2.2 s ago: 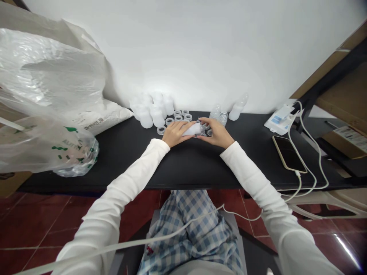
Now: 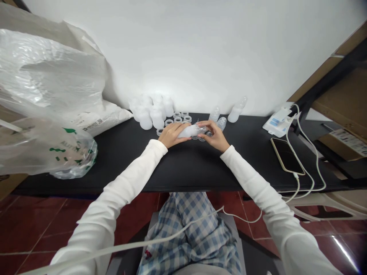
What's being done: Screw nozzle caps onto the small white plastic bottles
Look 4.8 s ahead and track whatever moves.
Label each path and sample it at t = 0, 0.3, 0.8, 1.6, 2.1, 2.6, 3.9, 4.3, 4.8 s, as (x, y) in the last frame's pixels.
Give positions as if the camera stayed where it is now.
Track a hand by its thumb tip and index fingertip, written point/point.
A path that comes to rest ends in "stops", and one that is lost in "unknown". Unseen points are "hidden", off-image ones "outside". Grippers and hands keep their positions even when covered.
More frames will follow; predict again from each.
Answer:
white plastic bottle: (187, 132) (187, 133) (192, 135) (193, 135) (195, 134) (194, 132) (237, 119) stops
screw collar with nozzle: (197, 130) (196, 132) (201, 133) (202, 135) (203, 132) (207, 126) (243, 110) stops
clear dome cap: (202, 129) (201, 132) (204, 133) (205, 134) (207, 130) (213, 122) (247, 105) stops
white screw ring: (161, 131) (161, 131) (161, 131) (161, 131) (161, 131) (161, 131) (162, 129) (183, 126) (184, 128)
clear silicone nozzle: hidden hidden hidden hidden hidden hidden (216, 137) (216, 138) (216, 129)
left hand: (190, 138)/(190, 125) (190, 141)/(189, 126) (194, 141)/(195, 128) (196, 141)/(199, 128) (198, 140)/(197, 127) (193, 139)/(192, 125) (172, 129)/(171, 125) (179, 118)/(180, 122) (181, 121)/(187, 125)
right hand: (198, 136)/(199, 127) (196, 139)/(197, 129) (200, 126)/(202, 133) (206, 123)/(206, 134) (204, 121)/(205, 130) (202, 127)/(202, 122) (216, 133)/(216, 135) (214, 137)/(218, 136) (214, 131)/(215, 125)

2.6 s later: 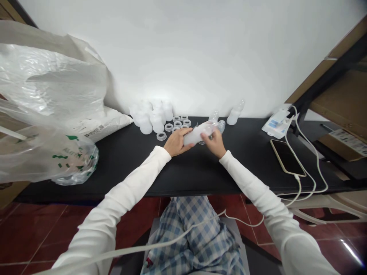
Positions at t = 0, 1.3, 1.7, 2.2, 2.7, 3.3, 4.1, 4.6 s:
white plastic bottle: (194, 136) (235, 122) stops
screw collar with nozzle: (206, 129) (241, 113) stops
clear dome cap: (212, 125) (244, 108) stops
white screw ring: (162, 137) (162, 133) (182, 130) (183, 132) (185, 131) (189, 133) stops
clear silicone nozzle: hidden (215, 140) (216, 140) (215, 132) (193, 136) stops
left hand: (193, 142)/(191, 128) (172, 133)/(170, 129) (179, 122)/(179, 126) (180, 125)/(186, 129) (183, 126)/(183, 129) (188, 129)/(191, 127) (194, 136)/(190, 127) (194, 137)/(189, 130)
right hand: (201, 131)/(201, 126) (216, 136)/(216, 138) (213, 140)/(218, 139) (213, 134)/(214, 128) (191, 140)/(191, 133) (188, 137)/(191, 134) (191, 135)/(192, 130) (190, 136)/(191, 132)

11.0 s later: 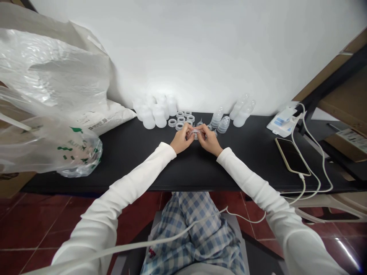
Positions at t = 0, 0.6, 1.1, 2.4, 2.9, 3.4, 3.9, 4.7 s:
white screw ring: (194, 131) (194, 134) (196, 127) (201, 123) (199, 128) (197, 130) (199, 132) (201, 135)
clear silicone nozzle: (195, 131) (196, 132) (198, 128) (205, 124) (204, 128) (202, 130) (203, 132) (205, 135)
white plastic bottle: (148, 118) (148, 118) (146, 115) (186, 126) (185, 132) (182, 133) (185, 134) (186, 135)
left hand: (196, 134)/(192, 132) (192, 132)/(192, 127) (151, 121)/(139, 115) (182, 133)/(184, 120) (184, 128)/(184, 129) (182, 122)/(185, 129) (185, 124)/(186, 129) (185, 131)/(184, 130)
right hand: (195, 133)/(195, 131) (197, 130)/(198, 129) (197, 132)/(197, 127) (205, 126)/(203, 121) (204, 128)/(202, 129) (202, 131)/(198, 128) (201, 131)/(202, 133) (199, 133)/(202, 136)

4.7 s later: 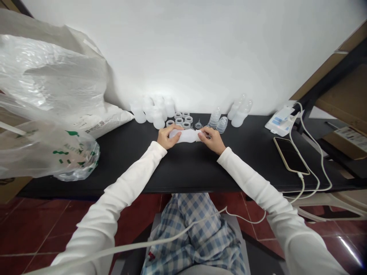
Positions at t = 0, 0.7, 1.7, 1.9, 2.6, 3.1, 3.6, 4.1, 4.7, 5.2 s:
white screw ring: (198, 135) (197, 128) (191, 126) (193, 128) (190, 136) (202, 133) (203, 126) (209, 123) (247, 113) (245, 113)
clear silicone nozzle: (203, 135) (203, 128) (196, 125) (198, 128) (196, 137) (207, 133) (209, 125) (215, 120) (250, 108) (249, 107)
white plastic bottle: (183, 136) (182, 130) (178, 128) (179, 130) (177, 134) (188, 135) (190, 130) (197, 132) (238, 123) (237, 122)
clear dome cap: (223, 121) (220, 122) (202, 126) (201, 129) (198, 137) (208, 133) (211, 124) (216, 119) (251, 107) (250, 105)
left hand: (182, 132)/(182, 131) (182, 130)/(179, 125) (169, 119)/(173, 125) (171, 120)/(174, 126) (178, 122)/(175, 129) (190, 134)/(184, 132) (193, 134)/(188, 126) (197, 142)/(196, 124) (198, 144)/(203, 131) (195, 141)/(198, 135)
right hand: (196, 134)/(200, 136) (210, 121)/(208, 120) (207, 124)/(204, 118) (197, 135)/(199, 125) (194, 145)/(196, 138) (205, 124)/(209, 130) (203, 125)/(204, 123) (206, 125)/(206, 118) (238, 112)/(250, 108) (238, 114)/(250, 109)

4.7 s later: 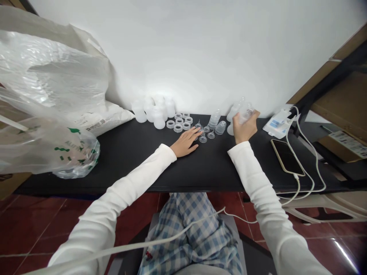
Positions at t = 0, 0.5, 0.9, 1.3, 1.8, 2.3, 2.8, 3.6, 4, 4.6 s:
clear silicone nozzle: (194, 138) (194, 137) (194, 135) (193, 134) (200, 130) (199, 132) (197, 134) (194, 133) stops
white screw ring: (178, 128) (178, 128) (178, 128) (178, 129) (179, 129) (184, 126) (194, 137) (194, 132) stops
left hand: (197, 144)/(202, 132) (194, 142)/(198, 136) (194, 136)/(195, 135) (192, 131)/(191, 124) (184, 130)/(183, 124) (186, 128)/(181, 130) (193, 132)/(190, 128) (195, 136)/(188, 128) (196, 135)/(188, 130) (195, 132)/(191, 131)
right hand: (237, 114)/(249, 110) (236, 116)/(248, 111) (247, 115)/(254, 112) (196, 136)/(193, 131) (201, 132)/(202, 134) (200, 133)/(197, 130) (197, 136)/(195, 133) (194, 136)/(195, 130) (192, 134)/(196, 131) (194, 132)/(195, 132)

